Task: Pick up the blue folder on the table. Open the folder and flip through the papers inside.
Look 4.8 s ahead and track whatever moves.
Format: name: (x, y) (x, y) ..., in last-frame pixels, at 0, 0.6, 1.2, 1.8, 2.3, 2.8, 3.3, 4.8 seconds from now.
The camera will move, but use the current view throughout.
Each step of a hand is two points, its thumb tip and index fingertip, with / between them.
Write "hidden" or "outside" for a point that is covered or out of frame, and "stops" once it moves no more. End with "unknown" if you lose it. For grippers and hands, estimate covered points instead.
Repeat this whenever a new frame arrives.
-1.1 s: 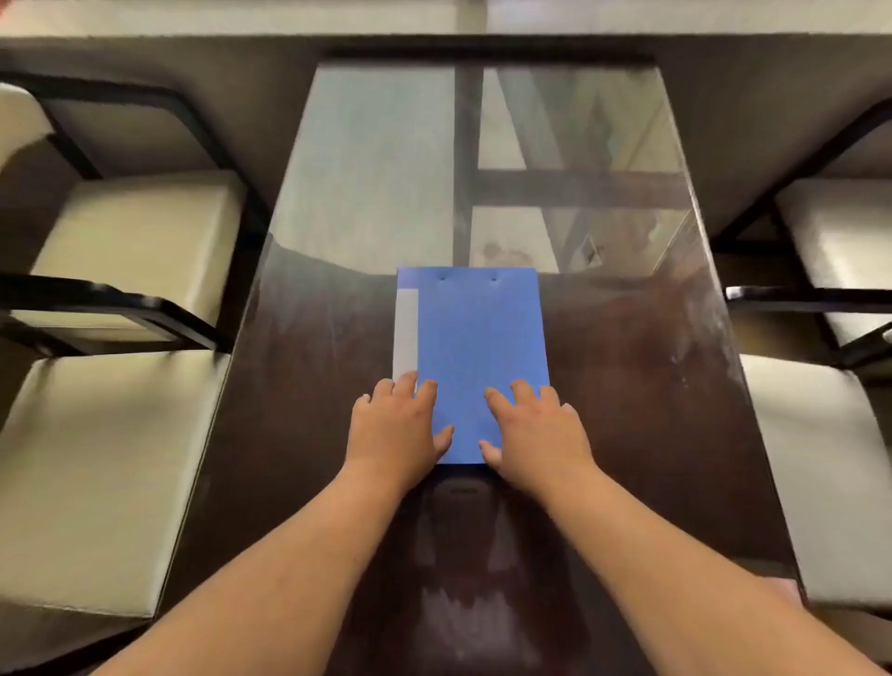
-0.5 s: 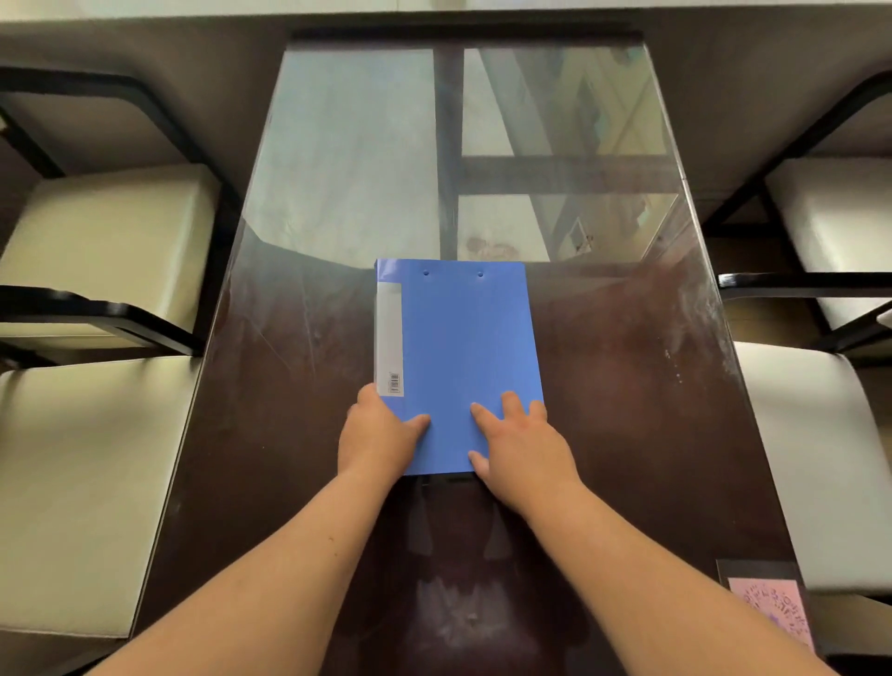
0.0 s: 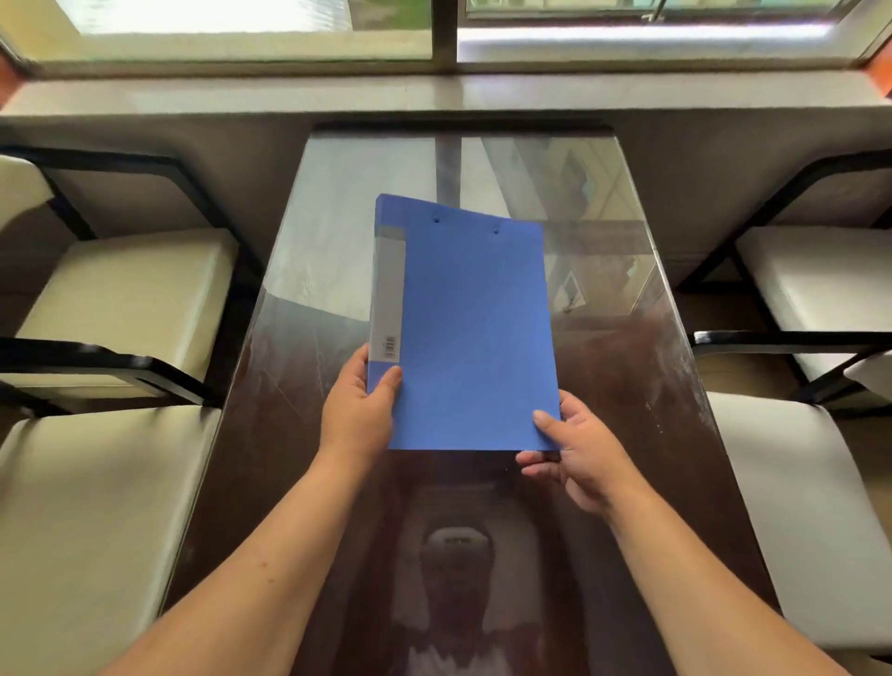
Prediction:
blue folder: (464, 332) (474, 276) (423, 255) (398, 247) (394, 241) (417, 237) (414, 247) (410, 234)
printed drink menu pages: hidden hidden (500, 258) (503, 240) (481, 235) (313, 198) (356, 228) (306, 222)
left hand: (395, 367)/(387, 339) (451, 444)/(373, 285) (314, 349)/(338, 411) (432, 399)/(403, 419) (471, 366)/(462, 361) (312, 380)/(322, 374) (317, 355)/(308, 390) (308, 346)/(317, 396)
right hand: (533, 416)/(525, 399) (571, 362)/(556, 333) (585, 343)/(579, 320) (591, 333)/(583, 309) (585, 335)/(561, 321) (625, 329)/(601, 307) (614, 327)/(590, 309) (625, 322)/(598, 305)

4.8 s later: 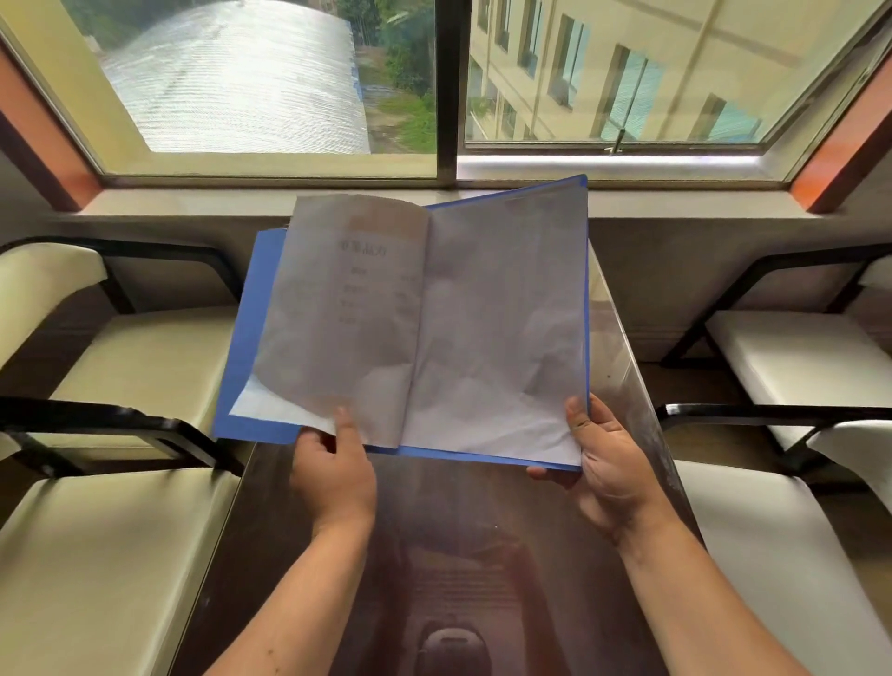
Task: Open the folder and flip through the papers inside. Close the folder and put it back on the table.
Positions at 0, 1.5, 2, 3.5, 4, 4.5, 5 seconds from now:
blue folder: (418, 330) (421, 316) (416, 315) (469, 316) (492, 592) (486, 653) (532, 635)
printed drink menu pages: (344, 321) (361, 312) (359, 311) hidden hidden hidden hidden
left hand: (338, 411)/(343, 451) (376, 388)/(341, 431) (338, 401)/(344, 414) (395, 401)/(383, 390) outside outside outside
right hand: (571, 396)/(552, 384) (584, 381)/(560, 366) (581, 381)/(559, 365) (546, 389)/(535, 369) outside/(571, 675) outside outside

